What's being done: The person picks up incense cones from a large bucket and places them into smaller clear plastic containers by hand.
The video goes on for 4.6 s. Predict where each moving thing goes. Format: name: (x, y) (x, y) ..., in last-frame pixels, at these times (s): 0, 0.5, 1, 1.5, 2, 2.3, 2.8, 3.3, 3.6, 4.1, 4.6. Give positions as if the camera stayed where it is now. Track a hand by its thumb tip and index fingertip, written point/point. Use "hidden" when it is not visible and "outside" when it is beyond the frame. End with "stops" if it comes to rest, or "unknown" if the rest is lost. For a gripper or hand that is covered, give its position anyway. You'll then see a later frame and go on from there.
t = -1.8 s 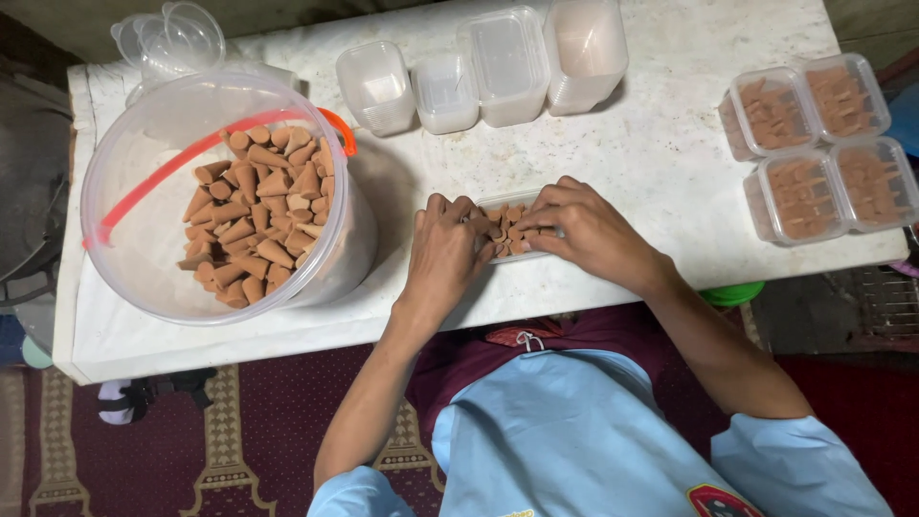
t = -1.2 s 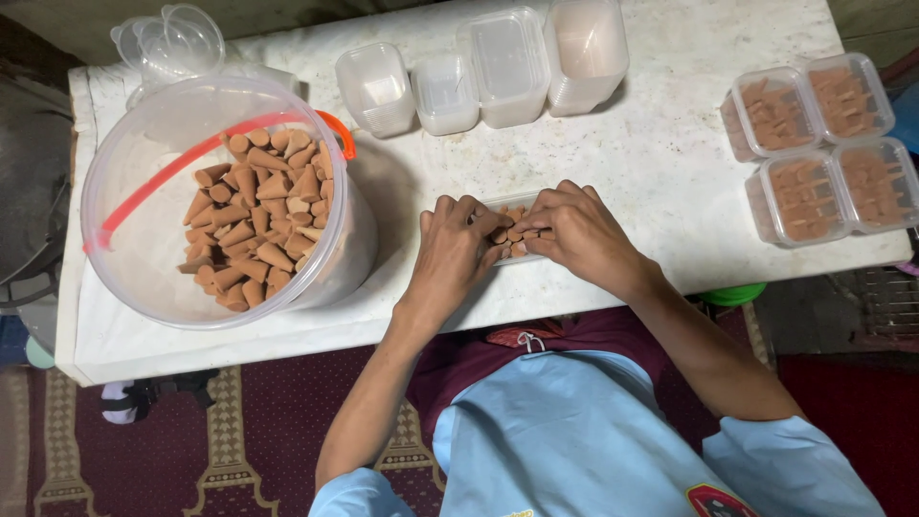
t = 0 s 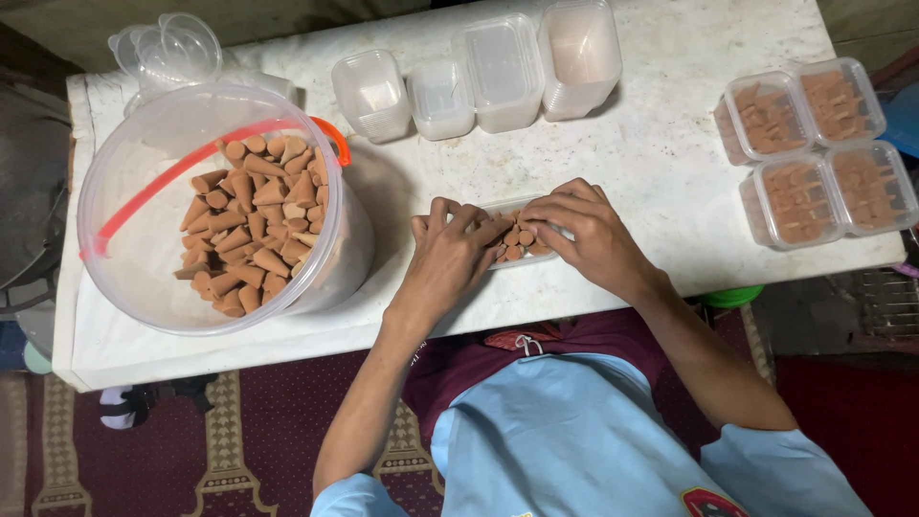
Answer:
left hand: (494, 252)/(503, 232) (512, 239)/(510, 226) (511, 238)/(511, 229) (515, 238)/(513, 228) (521, 251)/(517, 229) (533, 252)/(531, 224) (531, 237)/(533, 224) (534, 249)/(531, 224) (521, 239)/(521, 222) (503, 241)/(505, 231) (520, 250)/(516, 237)
right hand: (531, 228)/(520, 220) (526, 236)/(519, 235) (551, 245)/(540, 224) (530, 241)/(532, 226) (541, 236)/(541, 219) (549, 235)/(541, 211) (551, 225)/(544, 212) (551, 229)/(545, 220) (552, 224)/(545, 210) (541, 220)/(538, 206) (530, 238)/(530, 226)

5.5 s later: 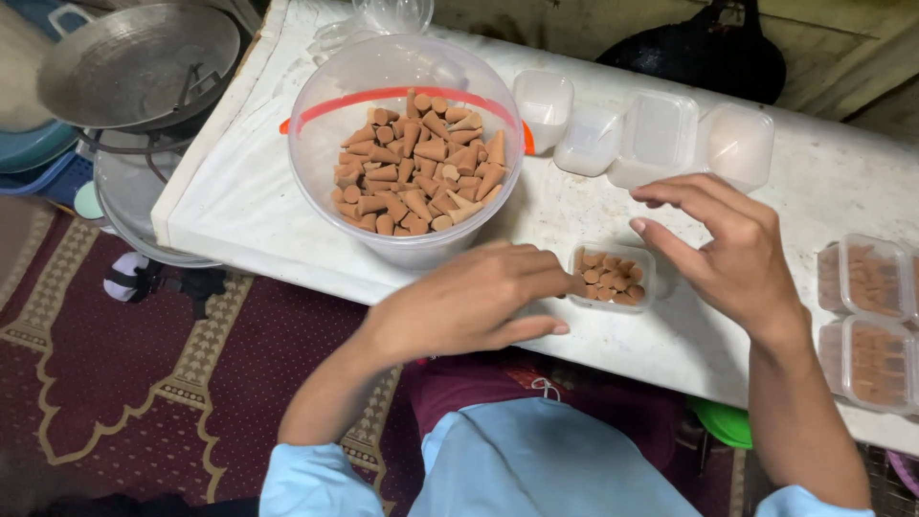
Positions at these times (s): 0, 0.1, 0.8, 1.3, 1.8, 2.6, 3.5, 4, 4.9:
brown incense cone: hidden hidden hidden hidden hidden (583, 164) (652, 298) (653, 296) (667, 296)
brown incense cone: (576, 284) (520, 233) hidden hidden hidden hidden hidden hidden hidden
left hand: (565, 327)/(578, 297) (519, 274)/(535, 245) (344, 138)/(347, 155) (311, 147)/(316, 144) (325, 158)/(326, 143) (457, 185)/(458, 158) (633, 300)/(630, 295) (636, 295)/(638, 286) (639, 297)/(641, 293)
right hand: (636, 223)/(639, 194) (601, 198)/(602, 173) (424, 138)/(419, 132) (425, 155)/(419, 142) (386, 167)/(409, 156) (583, 175)/(587, 156) (657, 308)/(659, 300) (664, 306)/(665, 298) (662, 302)/(670, 302)

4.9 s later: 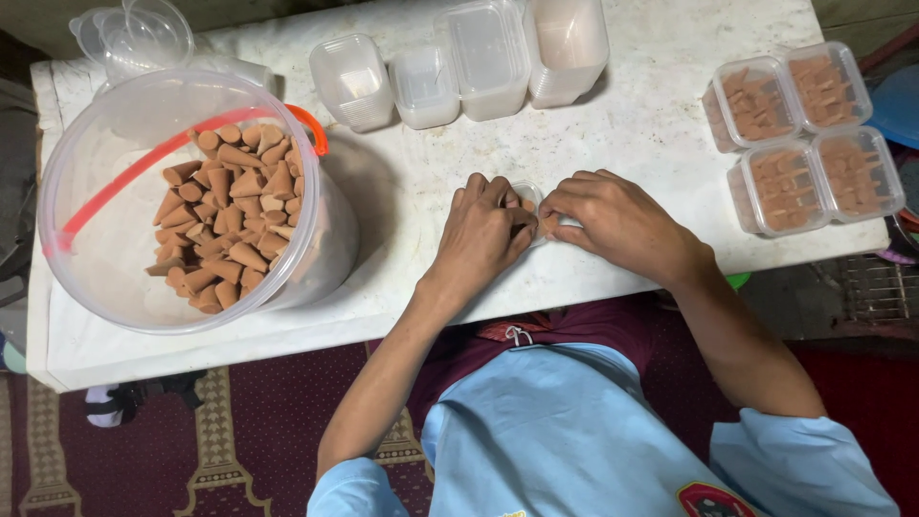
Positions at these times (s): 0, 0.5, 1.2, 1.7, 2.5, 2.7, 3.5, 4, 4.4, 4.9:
left hand: (529, 232)/(530, 227) (522, 233)/(522, 228) (527, 235)/(524, 236) (525, 235)/(522, 235) (484, 242)/(487, 229) (485, 250)/(482, 237) (481, 244)/(479, 229) (470, 236)/(473, 228) (471, 228)/(473, 223) (471, 229)/(480, 217)
right hand: (547, 231)/(554, 228) (541, 231)/(545, 230) (542, 233)/(545, 234) (544, 236)/(545, 238) (537, 229)/(537, 221) (542, 224)/(539, 220) (545, 228)/(536, 228) (546, 230)/(530, 226) (539, 220)/(530, 211) (532, 221)/(523, 207)

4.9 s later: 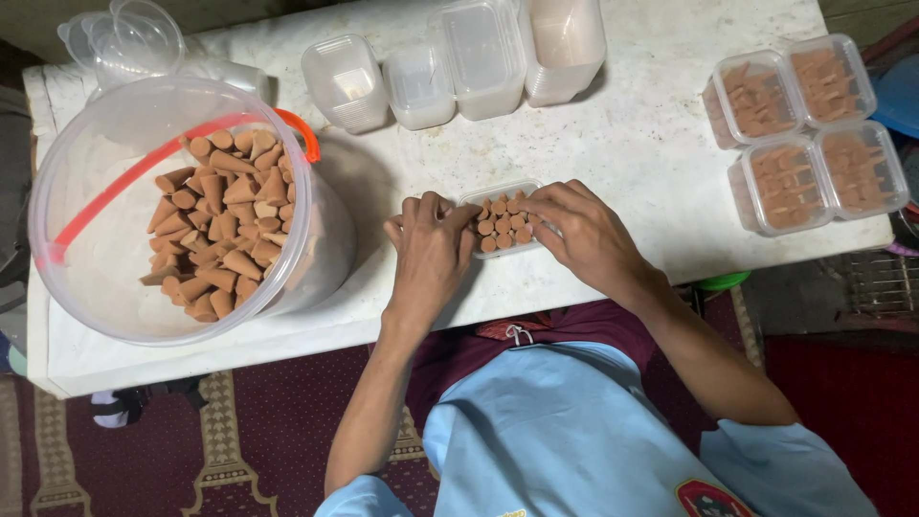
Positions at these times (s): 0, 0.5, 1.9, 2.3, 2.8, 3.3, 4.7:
left hand: (466, 232)/(475, 219) (488, 237)/(481, 218) (500, 240)/(483, 211) (485, 238)/(481, 213) (492, 238)/(484, 235) (497, 246)/(492, 229) (503, 232)/(497, 209)
right hand: (528, 223)/(518, 209) (511, 228)/(505, 220) (528, 233)/(522, 208) (547, 222)/(536, 211) (547, 212)/(535, 188) (552, 205)/(534, 189) (526, 228)/(508, 215)

